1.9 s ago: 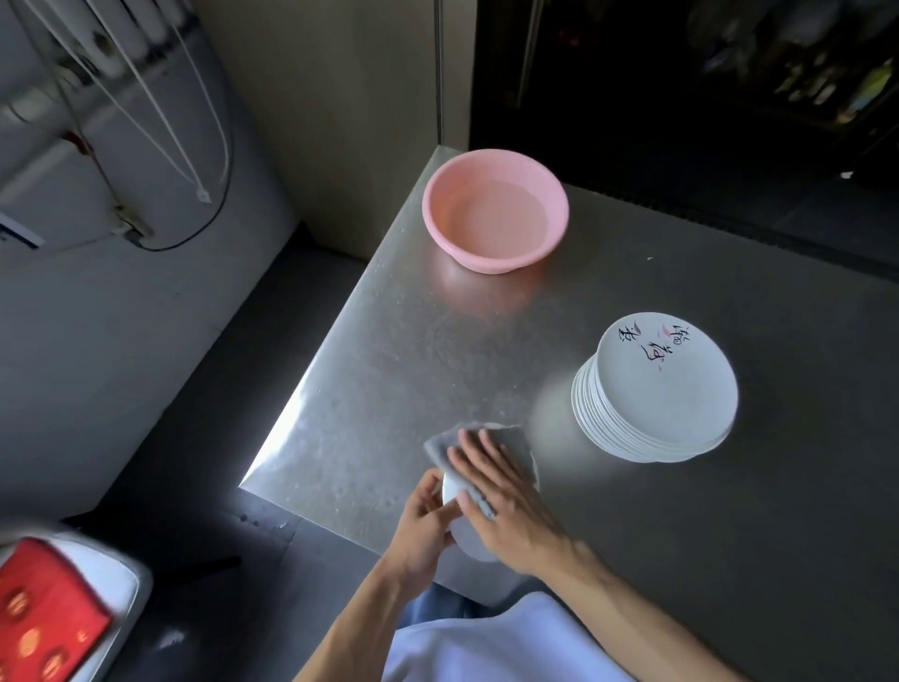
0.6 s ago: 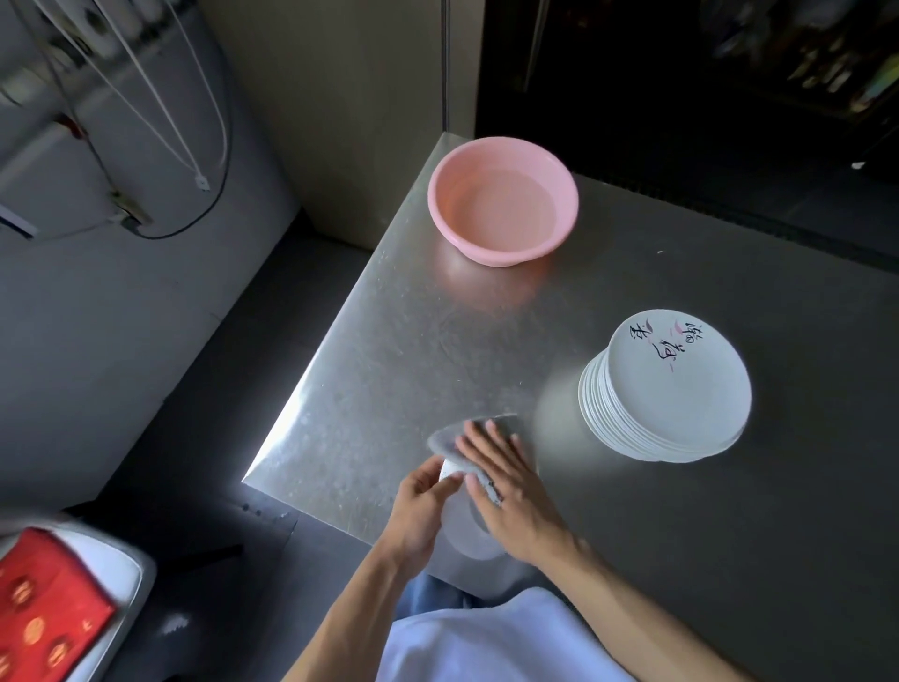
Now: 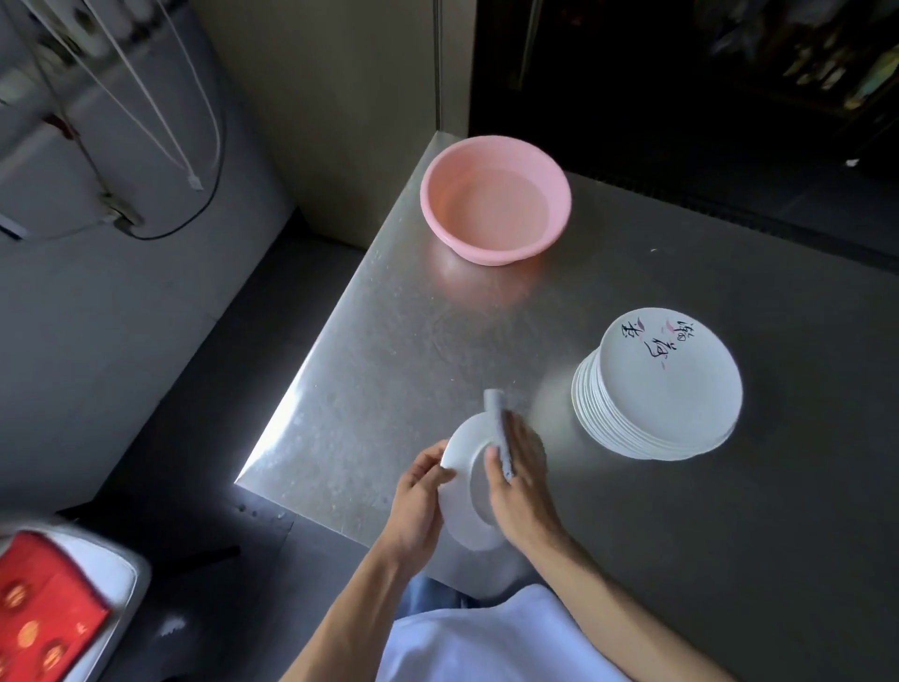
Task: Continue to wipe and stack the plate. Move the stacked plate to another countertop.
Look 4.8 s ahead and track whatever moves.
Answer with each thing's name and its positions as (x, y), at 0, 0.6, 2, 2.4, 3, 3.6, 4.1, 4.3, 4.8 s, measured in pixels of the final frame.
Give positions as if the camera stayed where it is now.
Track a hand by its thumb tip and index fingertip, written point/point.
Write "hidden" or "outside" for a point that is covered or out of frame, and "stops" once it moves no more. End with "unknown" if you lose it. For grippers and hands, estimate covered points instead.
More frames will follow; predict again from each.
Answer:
white plate with calligraphy: (478, 482) (481, 495) (483, 481) (477, 445) (483, 481) (452, 451) (424, 417) (402, 407) (522, 345)
grey cloth: (500, 429) (495, 443) (518, 453) (481, 459) (547, 420) (490, 442) (484, 446) (501, 422) (515, 422)
left hand: (460, 475)/(468, 455) (460, 466)/(473, 457) (458, 462)/(477, 461) (463, 442)/(484, 443) (424, 462)/(446, 456) (395, 439)/(420, 429) (360, 417)/(380, 401) (332, 410)/(352, 393) (446, 328)/(472, 324)
right hand: (494, 441)/(506, 414) (498, 460)/(504, 428) (526, 461)/(517, 451) (486, 495)/(498, 446) (546, 444)/(538, 434) (502, 482)/(469, 437) (511, 468)/(483, 435) (500, 415)/(503, 388) (602, 371)/(588, 362)

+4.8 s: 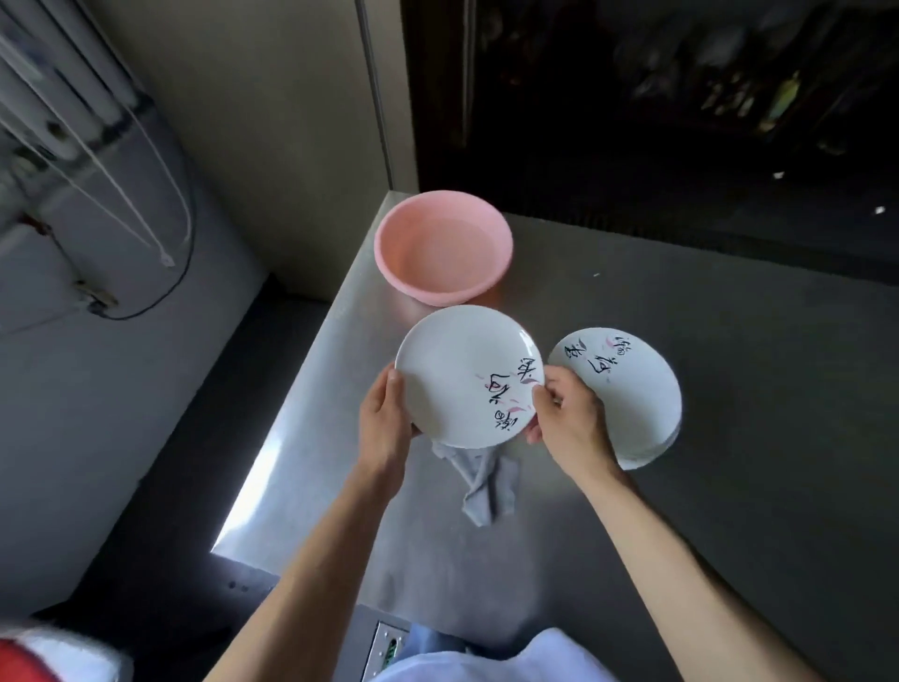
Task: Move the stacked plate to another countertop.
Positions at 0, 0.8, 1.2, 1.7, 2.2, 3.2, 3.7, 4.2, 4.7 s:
white plate with calligraphy: (469, 377) (616, 386) (617, 389) (615, 387) (615, 393) (618, 392) (621, 392) (623, 394) (632, 374)
stack of white calligraphy plates: (621, 392) (621, 392) (621, 392) (621, 392) (617, 399) (619, 397) (622, 398) (624, 400) (634, 379)
left hand: (398, 370)/(422, 363) (555, 362)/(552, 346) (560, 370)/(561, 351) (579, 349)/(579, 328) (564, 375)/(556, 347) (584, 362)/(566, 334) (572, 370)/(571, 335) (571, 373)/(570, 338) (580, 356)/(576, 317)
right hand: (545, 391)/(532, 384) (691, 422)/(665, 405) (690, 425)/(669, 418) (664, 414)/(676, 382) (674, 404)/(685, 366) (675, 404)/(676, 370) (683, 403)/(686, 368) (676, 420)/(677, 377) (687, 396)/(691, 358)

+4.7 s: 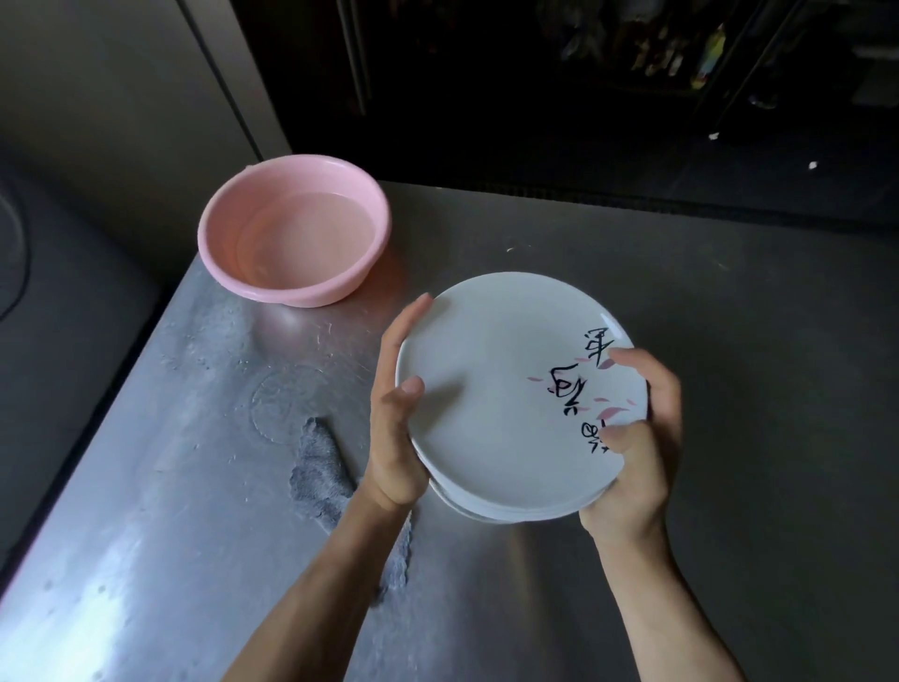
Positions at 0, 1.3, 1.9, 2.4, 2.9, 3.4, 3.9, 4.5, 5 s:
white plate with calligraphy: (521, 391) (508, 448) hidden hidden outside outside outside (646, 651) (630, 630)
stack of white calligraphy plates: (521, 401) (498, 442) outside hidden outside outside outside (641, 643) (628, 625)
left hand: (435, 372)/(443, 308) (416, 432)/(395, 347) outside unknown
right hand: (604, 418)/(607, 356) (584, 462)/(572, 371) outside outside outside outside (638, 650)/(631, 608) (662, 612)/(659, 583) (648, 593)/(645, 565)

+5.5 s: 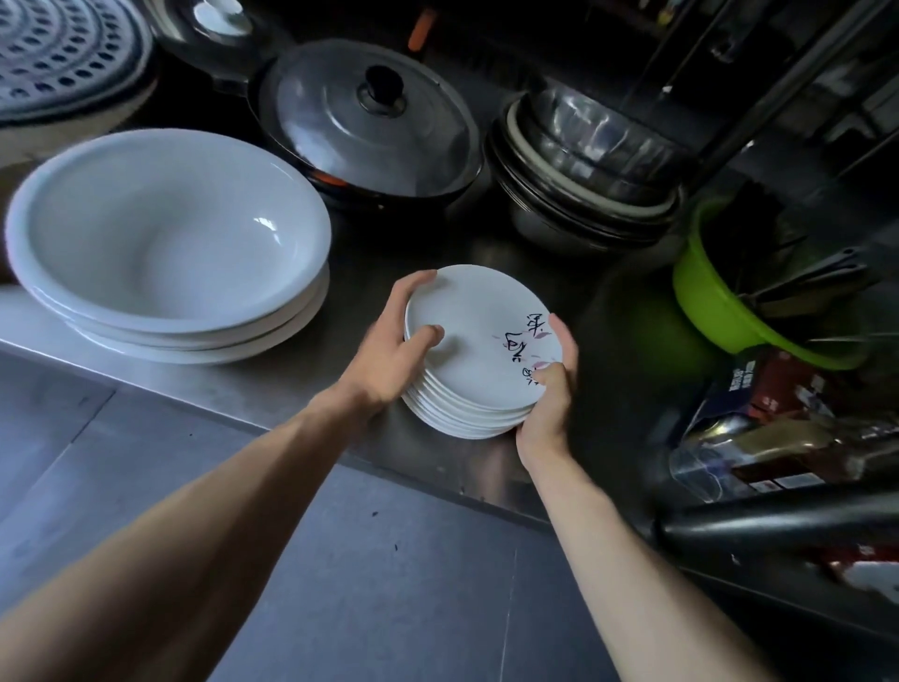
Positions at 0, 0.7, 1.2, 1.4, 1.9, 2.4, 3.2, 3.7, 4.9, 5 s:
stack of white calligraphy plates: (480, 353) (456, 341) stops
left hand: (433, 336)/(437, 282) (431, 321)/(415, 277) unknown
right hand: (534, 371)/(542, 320) (527, 322)/(532, 272) outside unknown

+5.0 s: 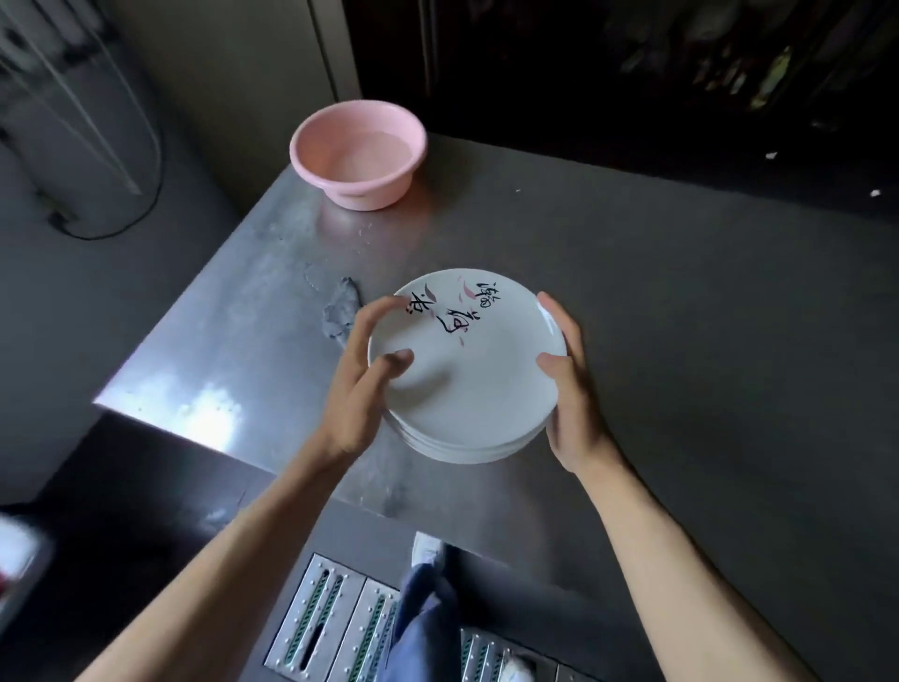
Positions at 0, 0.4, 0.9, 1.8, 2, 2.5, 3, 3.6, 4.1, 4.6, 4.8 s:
stack of white calligraphy plates: (466, 366) (394, 542) outside (564, 581) (578, 555) (593, 506) (592, 494) (589, 495) (591, 495) stops
left hand: (407, 358)/(414, 303) (315, 590)/(311, 497) outside (539, 585)/(540, 550) (554, 554)/(558, 526) (571, 500)/(577, 482) (565, 475)/(572, 465) (563, 482)/(570, 467) (564, 480)/(569, 466) (566, 489)/(569, 471) (566, 491)/(568, 471)
right hand: (533, 360)/(534, 297) (474, 532)/(457, 443) outside/(383, 631) (602, 590)/(600, 551) (613, 562)/(611, 531) (625, 505)/(621, 487) (625, 492)/(620, 476) (621, 491)/(618, 472) (623, 492)/(620, 475) (624, 501)/(622, 481) (624, 497)/(623, 483)

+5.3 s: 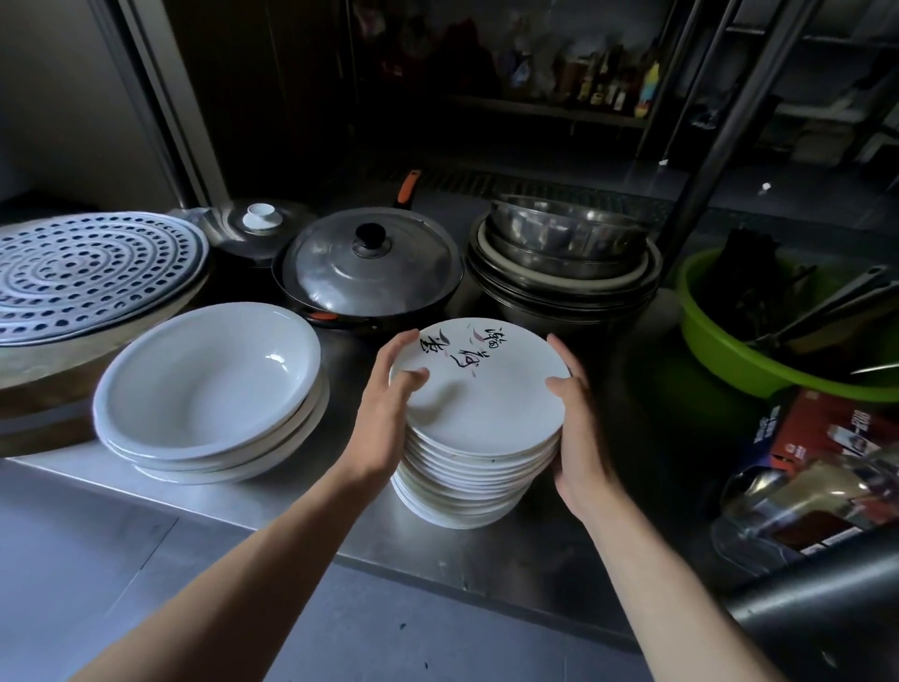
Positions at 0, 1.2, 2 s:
stack of white calligraphy plates: (478, 406) (465, 399) (459, 402)
left hand: (424, 379)/(426, 334) (437, 406)/(396, 344) (414, 408)/(380, 347)
right hand: (543, 382)/(542, 333) (510, 413)/(540, 363) (516, 428)/(537, 361)

